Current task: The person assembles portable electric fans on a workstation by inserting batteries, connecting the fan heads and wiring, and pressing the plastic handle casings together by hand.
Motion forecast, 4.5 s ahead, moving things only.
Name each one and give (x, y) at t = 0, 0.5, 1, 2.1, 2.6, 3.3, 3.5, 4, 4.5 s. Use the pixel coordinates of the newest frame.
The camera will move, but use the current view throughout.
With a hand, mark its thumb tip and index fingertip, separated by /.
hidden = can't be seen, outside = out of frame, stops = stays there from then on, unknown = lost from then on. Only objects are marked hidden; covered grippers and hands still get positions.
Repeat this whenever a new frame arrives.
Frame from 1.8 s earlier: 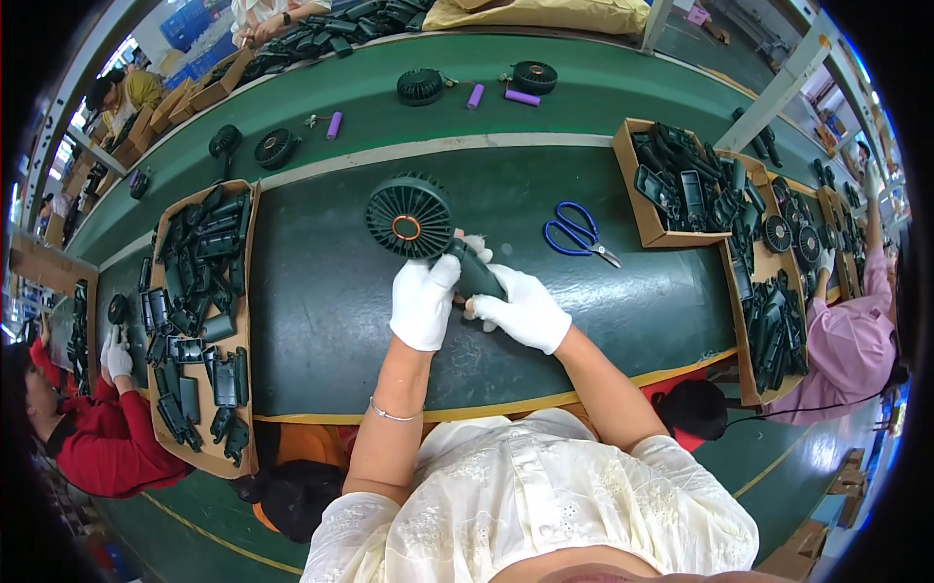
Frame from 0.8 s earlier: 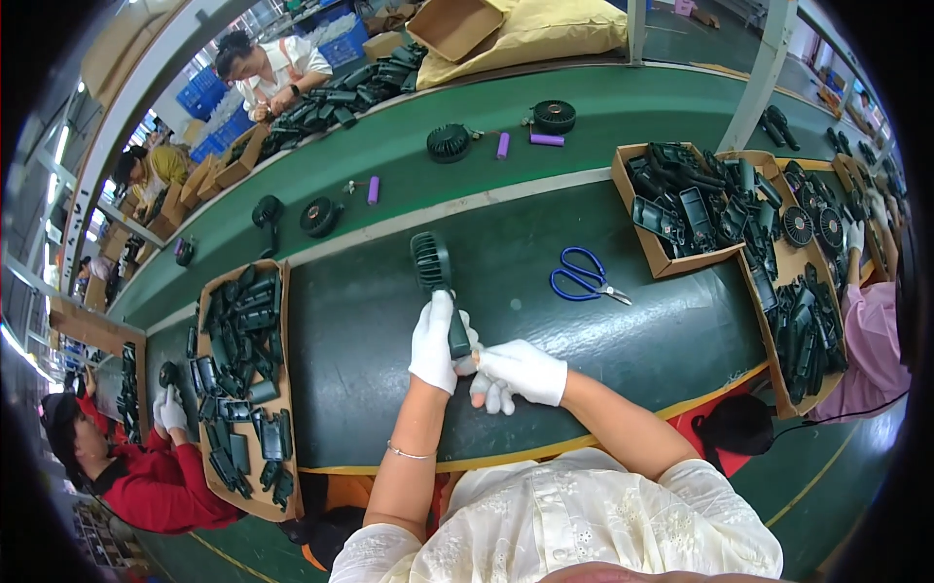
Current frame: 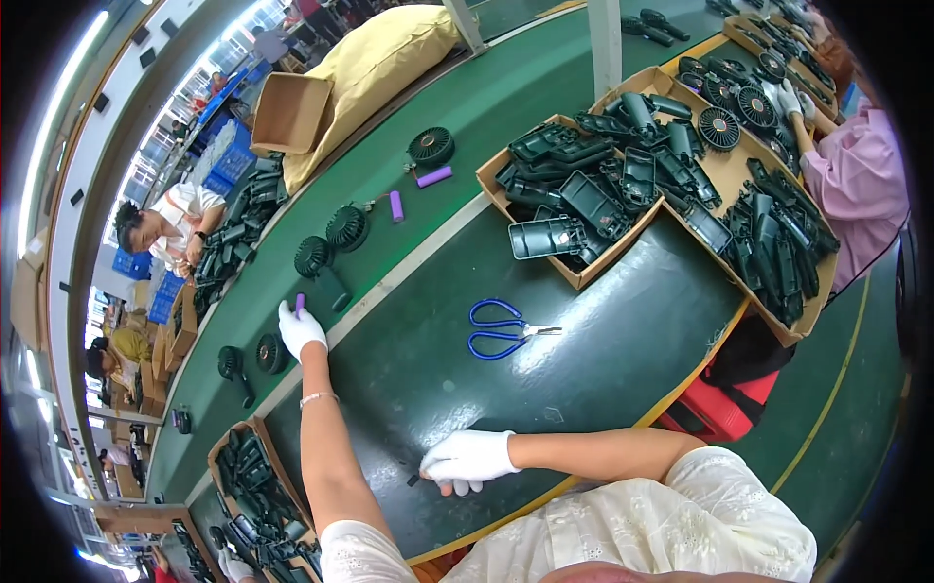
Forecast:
round dark green fan head: (271, 353) (343, 263) (383, 226) (371, 449) (418, 423) (447, 401) (462, 368) (454, 375) (456, 384)
round dark green fan head: (346, 227) (354, 218) (363, 209) (342, 488) (361, 458) stops
round dark green fan head: (430, 147) (430, 147) (430, 147) (312, 410) (308, 436) stops
purple battery with wired board: (299, 303) (388, 194) (419, 155) (270, 466) (467, 481) (407, 483) (415, 489) (439, 505) (439, 505)
purple battery with wired board: (395, 206) (395, 206) (436, 168) (306, 468) (327, 494) stops
purple battery with wired board: (433, 176) (433, 176) hidden (308, 460) (309, 470) stops
left hand: (301, 309)/(286, 299) (386, 196)/(385, 188) (445, 168)/(433, 164) (301, 471)/(288, 466) (492, 477)/(480, 459) (417, 478)/(386, 449) (449, 472)/(403, 439) (408, 452)/(394, 419) (384, 455)/(383, 427)
right hand: (431, 471)/(427, 479) (429, 482)/(425, 489) (418, 492)/(417, 489) (441, 478)/(438, 477) (427, 411)/(422, 451) (441, 401)/(433, 361) (456, 356)/(452, 332) (452, 363)/(443, 343) (450, 367)/(442, 351)

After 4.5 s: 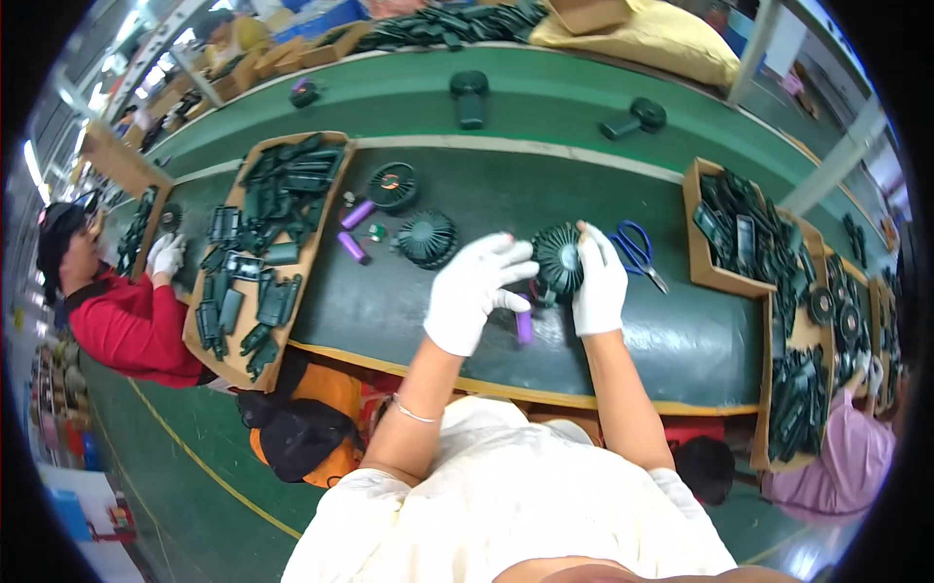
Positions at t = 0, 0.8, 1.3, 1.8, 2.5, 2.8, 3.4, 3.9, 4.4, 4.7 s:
round dark green fan head: (560, 258) (531, 287) (509, 257) (556, 251) (606, 235) (586, 241) (589, 245) (563, 234) (459, 185) (476, 202)
purple battery with wired board: (524, 325) (548, 347) (520, 305) (475, 247) (533, 249) (536, 253) (563, 308) (556, 308) (538, 308) (583, 263)
dark green handle casing half: hidden hidden hidden hidden (357, 265) (516, 259) (535, 293) (531, 313) (487, 274) (505, 285)
left hand: (475, 248)/(495, 228) (496, 268)/(506, 229) (513, 282)/(503, 239) (347, 263)/(330, 249) (332, 250)/(365, 237) (487, 233)/(525, 245) (554, 296)/(554, 279) (548, 283)/(553, 288) (466, 227)/(493, 222) (487, 242)/(501, 233)
right hand: (582, 239)/(579, 226) (544, 261)/(539, 253) (552, 271)/(549, 229) (555, 267)/(569, 227) (625, 230)/(616, 211) (616, 231)/(606, 226) (608, 237)/(609, 219) (568, 266)/(565, 248) (514, 327)/(511, 306) (540, 278)/(535, 265)

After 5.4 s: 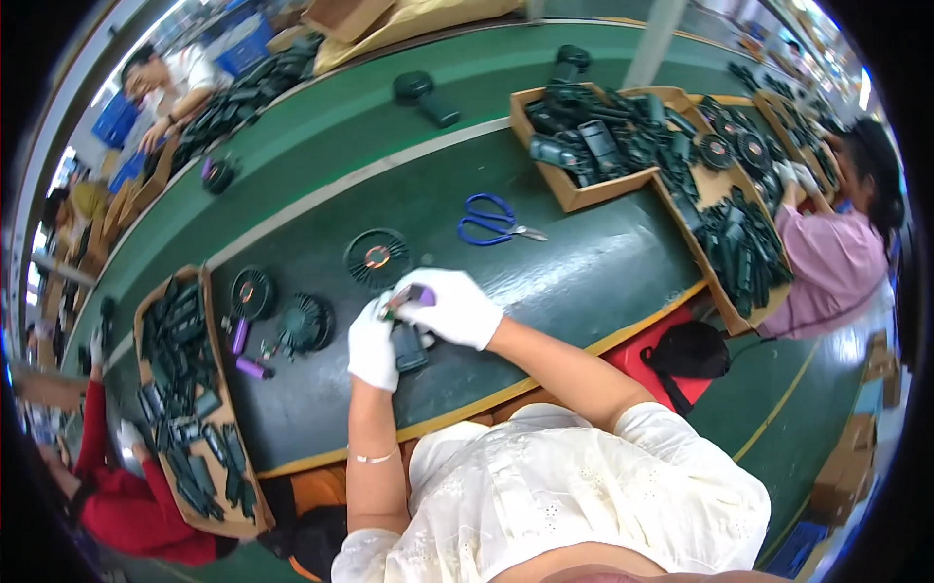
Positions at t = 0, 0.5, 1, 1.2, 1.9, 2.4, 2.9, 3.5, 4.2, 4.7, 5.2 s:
round dark green fan head: (378, 258) (374, 265) (374, 265) (382, 255) (355, 260) (331, 264) (328, 263) (337, 261) (335, 254) stops
purple battery with wired board: (425, 296) (431, 291) (419, 316) (420, 323) (398, 312) (394, 313) (402, 303) (387, 321) (391, 313) (401, 311) (408, 308)
dark green handle casing half: (407, 344) (406, 336) (412, 339) (417, 340) (397, 337) (384, 334) (388, 327) (386, 329) (395, 312) (395, 310) (403, 305)
left hand: (378, 298)/(398, 294) (376, 293)/(407, 298) (376, 294)/(400, 290) (377, 288)/(403, 292) (363, 300)/(386, 298) (355, 293)/(369, 299) (355, 290)/(369, 292) (362, 292)/(377, 288) (359, 289)/(373, 277) (375, 303)/(374, 269) (382, 297)/(383, 270)
right hand: (398, 310)/(392, 300) (411, 299)/(408, 291) (422, 310)/(403, 304) (420, 319)/(405, 314) (400, 311)/(393, 297) (408, 339)/(390, 309) (409, 345)/(400, 319) (403, 362)/(389, 348) (390, 334)/(402, 319) (400, 302)/(413, 305) (591, 147)/(609, 116)

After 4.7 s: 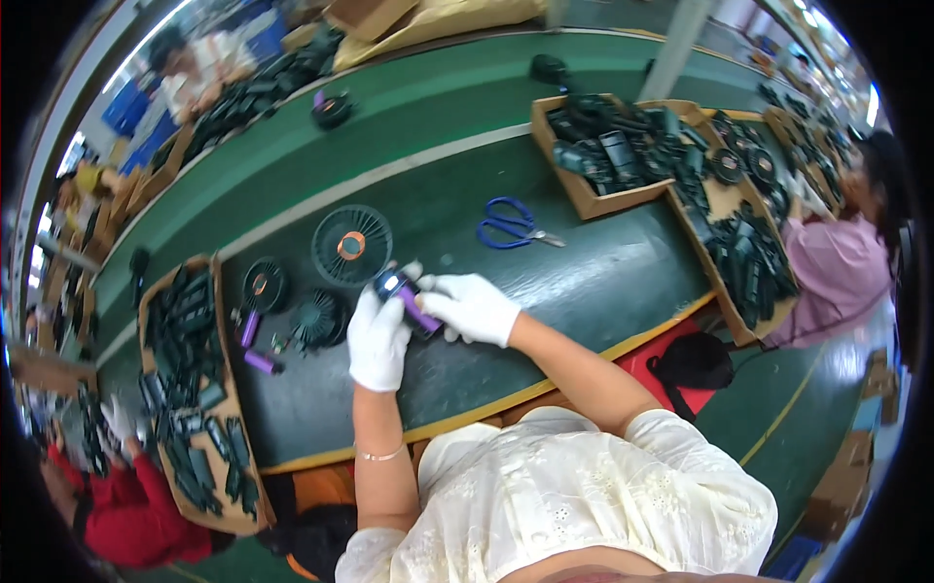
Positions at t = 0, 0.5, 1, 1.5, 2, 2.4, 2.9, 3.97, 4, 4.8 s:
round dark green fan head: (352, 245) (342, 248) (330, 251) (335, 253) (331, 254) (312, 289) (328, 264) (328, 132) stops
round dark green fan head: (320, 318) (320, 318) (320, 318) (320, 318) (320, 318) (320, 318) (320, 318) (328, 309) (329, 309) (416, 343)
purple battery with wired board: (261, 361) (261, 361) (261, 361) (261, 361) (261, 361) (261, 361) (261, 361) (261, 361) (261, 361) (347, 368)
dark green handle casing half: (413, 308) (417, 305) (406, 300) (407, 305) (411, 301) (404, 316) (404, 313) (334, 163) stops
dark green handle cover: hidden (621, 144) (500, 286) (465, 295) (412, 296) (406, 311) (404, 309) (334, 162) stops
left hand: (393, 300)/(392, 265) (400, 294)/(401, 268) (394, 293)/(388, 264) (397, 294)/(395, 268) (405, 301)/(401, 265) (380, 301)/(396, 277) (391, 301)/(398, 276) (361, 286)/(318, 244) (359, 304)/(315, 263) (221, 429)/(203, 438)
right hand: (418, 300)/(429, 303) (610, 155)/(627, 125) (514, 297)/(513, 271) (483, 313)/(477, 267) (425, 314)/(412, 274) (425, 332)/(422, 315) (415, 334)/(424, 349) (425, 338)/(409, 334) (425, 341)/(408, 333) (432, 343)/(415, 297)

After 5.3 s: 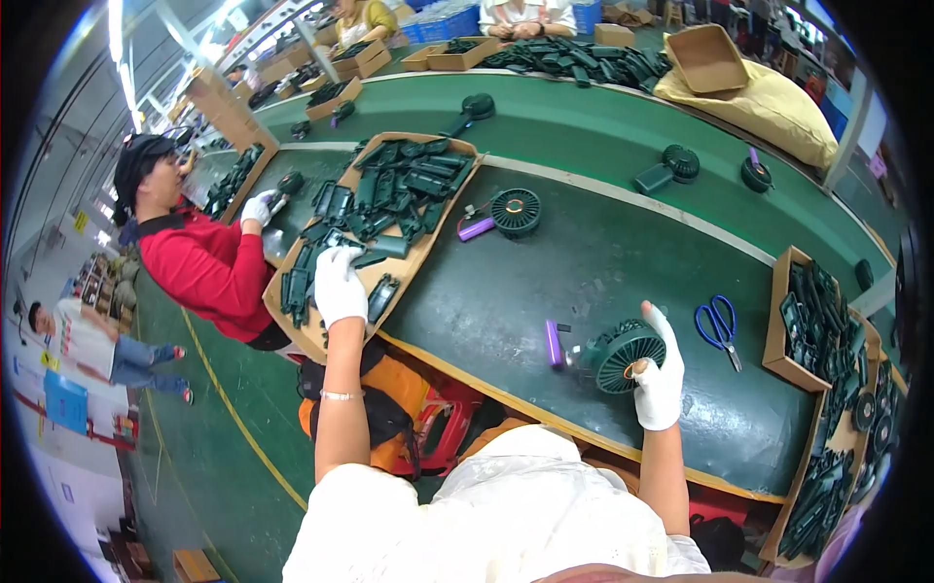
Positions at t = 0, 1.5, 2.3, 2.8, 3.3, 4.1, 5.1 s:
round dark green fan head: (628, 357) (631, 359) (634, 256) (602, 257) (648, 271) (647, 286) (628, 268)
purple battery with wired board: (553, 343) (588, 413) (615, 392) (634, 340) (641, 352) (641, 344) (630, 335)
dark green handle casing half: (365, 259) (571, 374) (610, 345) (594, 348) (601, 354) stops
left hand: (359, 265)/(365, 253) (582, 384)/(582, 381) (613, 301)/(621, 298) (593, 309)/(606, 298) (618, 317)/(623, 307) (619, 303)/(629, 330) (615, 326)/(617, 315)
right hand: (632, 356)/(646, 311) (625, 353)/(635, 317) (613, 355)/(610, 338) (630, 346)/(630, 325) (628, 345)/(643, 334) (634, 339)/(637, 326) (627, 336)/(640, 317)

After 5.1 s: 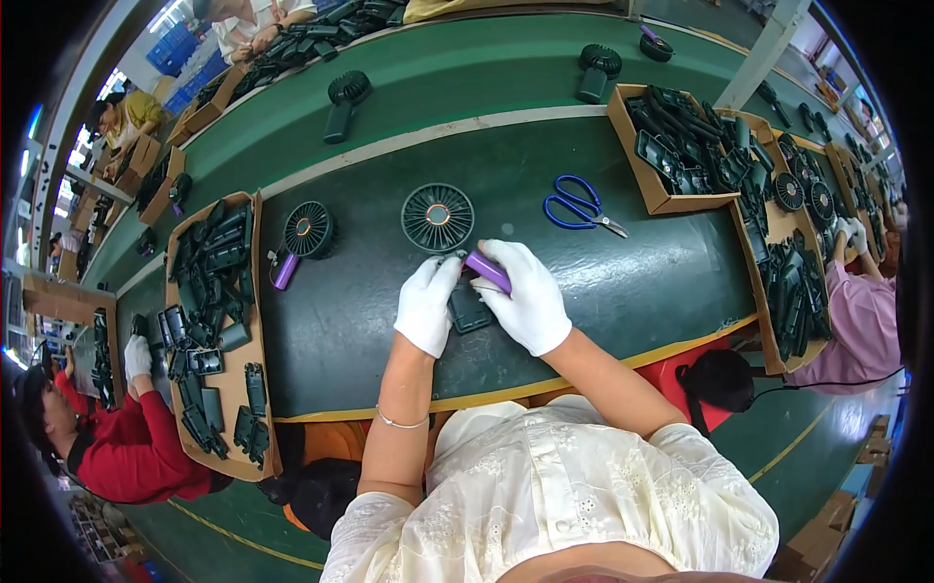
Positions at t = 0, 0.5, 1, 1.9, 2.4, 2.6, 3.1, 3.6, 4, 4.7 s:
round dark green fan head: (438, 217) (432, 214) (427, 210) (433, 226) (444, 223) (449, 224) (448, 228) (453, 227) (454, 227) (461, 215)
purple battery with wired board: (489, 271) (461, 283) (455, 297) (480, 293) (481, 301) stops
left hand: (466, 277)/(462, 263) (443, 252)/(461, 257) (439, 250)/(458, 247) (457, 269)/(471, 239) (458, 268)/(471, 250) (459, 268)/(471, 255) (462, 274)/(470, 262) (464, 273)/(471, 262) (463, 275)/(470, 270) (474, 287)/(474, 266)
right hand: (482, 280)/(482, 255) (467, 315)/(463, 304) (450, 335)/(449, 278) (495, 264)/(480, 264) (493, 281)/(480, 265) (489, 279)/(480, 263) (494, 278)/(480, 267) (496, 276)/(482, 264) (489, 284)/(481, 272) (495, 276)/(492, 262)

